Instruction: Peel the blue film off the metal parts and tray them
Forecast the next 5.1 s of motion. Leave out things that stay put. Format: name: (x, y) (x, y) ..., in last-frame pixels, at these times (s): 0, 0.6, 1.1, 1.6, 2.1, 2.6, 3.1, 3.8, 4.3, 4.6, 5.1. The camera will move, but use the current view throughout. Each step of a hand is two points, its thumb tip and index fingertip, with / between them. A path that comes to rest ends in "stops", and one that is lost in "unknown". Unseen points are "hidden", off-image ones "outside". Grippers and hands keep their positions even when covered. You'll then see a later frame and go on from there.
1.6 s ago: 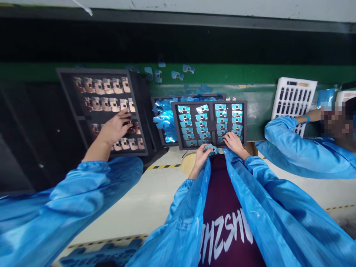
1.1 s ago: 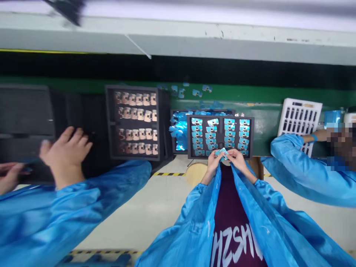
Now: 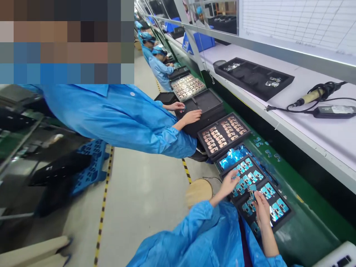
black two-compartment foam tray: (198, 108) (196, 107) (198, 107) (247, 180) (252, 195) stops
blue-filmed metal part: (253, 194) (262, 205) (248, 181) (292, 240) (251, 173) (252, 166) (255, 175) stops
blue-filmed metal part: hidden hidden hidden (263, 148) (263, 148) (263, 148) (263, 148) (267, 155) (270, 160) (250, 167) (249, 164)
blue-filmed metal part: hidden hidden hidden hidden hidden hidden hidden hidden (271, 154) (249, 162) (244, 170)
blue-filmed metal part: (284, 164) (284, 164) (284, 164) (284, 164) (284, 164) (284, 164) (284, 164) (285, 167) (286, 169) (286, 170) (253, 177)
blue-filmed metal part: (276, 160) (276, 160) (276, 160) (276, 160) (276, 160) (276, 160) (276, 160) (276, 160) (291, 169) hidden hidden
left hand: (239, 177)/(239, 172) (197, 119)/(197, 117) (199, 129)/(200, 128) (221, 193)/(226, 196) (233, 176)/(237, 172) (243, 166)/(249, 166) (247, 166)/(255, 165) (268, 160)/(268, 156) (272, 160)/(269, 159) (253, 165)/(249, 164) (243, 169)/(245, 169)
right hand: (255, 193)/(255, 193) (264, 211)/(265, 213) (250, 184)/(252, 188) (294, 246)/(294, 248) (253, 172)/(254, 176) (255, 177)/(253, 176) (253, 178)/(255, 175) (288, 174)/(289, 172) (279, 172)/(279, 171) (283, 171)/(283, 171) (251, 183)/(249, 180)

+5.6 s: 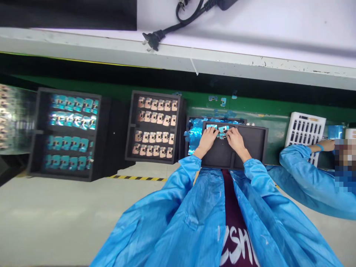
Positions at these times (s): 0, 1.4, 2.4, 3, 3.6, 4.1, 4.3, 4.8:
blue-filmed metal part: (213, 98) hidden (214, 140) stops
blue-filmed metal part: (234, 96) hidden (222, 148) stops
blue-filmed metal part: (224, 102) (224, 102) (224, 102) (224, 102) (237, 102) (245, 110) (253, 123) (229, 152)
blue-filmed metal part: (168, 96) (168, 96) (168, 96) (168, 96) (192, 97) (229, 88) (232, 89) (213, 150)
left hand: (214, 136)/(220, 133) (219, 103)/(222, 97) (213, 140)/(216, 141) (213, 139)/(217, 137) (194, 102)/(195, 98) (235, 89)/(233, 91) (236, 90)/(236, 92) (214, 152)/(212, 153)
right hand: (229, 137)/(225, 136) (240, 98)/(242, 91) (223, 147)/(222, 147) (227, 145)/(223, 144) (235, 108)/(240, 101) (244, 113)/(244, 115) (251, 126)/(250, 127) (229, 153)/(226, 154)

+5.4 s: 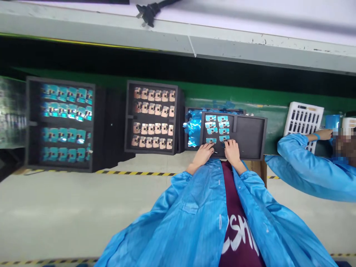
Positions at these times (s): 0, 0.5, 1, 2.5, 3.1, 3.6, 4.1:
left hand: (212, 152)/(214, 153) (213, 153)/(214, 154) (213, 152)/(214, 153) (206, 148)/(206, 150) (207, 147)/(207, 147) (206, 145)/(206, 144) (208, 147)/(211, 144)
right hand: (227, 148)/(225, 144) (228, 150)/(222, 144) (226, 147)/(222, 144) (208, 149)/(204, 148) (209, 147)/(208, 145) (212, 143)/(210, 142) (214, 146)/(210, 142)

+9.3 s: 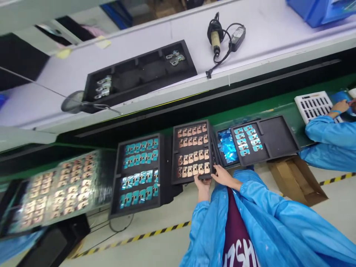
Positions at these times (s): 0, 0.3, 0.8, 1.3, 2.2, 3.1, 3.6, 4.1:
black two-compartment foam tray: (264, 139) (264, 139) (264, 139) (264, 139) (265, 136) (260, 137) (233, 149) (95, 266)
right hand: (213, 174)/(212, 168) (226, 168)/(223, 164) (242, 168)/(238, 164) (251, 168)/(246, 166) (288, 135)/(287, 137) unknown

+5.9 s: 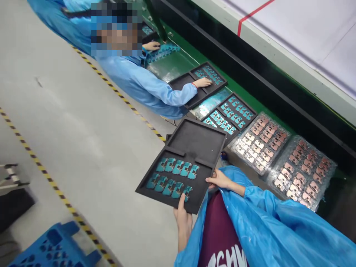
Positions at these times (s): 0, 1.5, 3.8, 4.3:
black two-compartment foam tray: (184, 163) (201, 87) (197, 87) (197, 87)
black tray full of blue-filmed parts: (229, 119) (229, 119) (214, 119) (213, 173)
left hand: (185, 194)/(181, 190) (164, 186)/(168, 183) unknown
right hand: (203, 182)/(205, 172) (202, 96)/(203, 98) (210, 151)/(215, 146) (206, 234)/(214, 215)

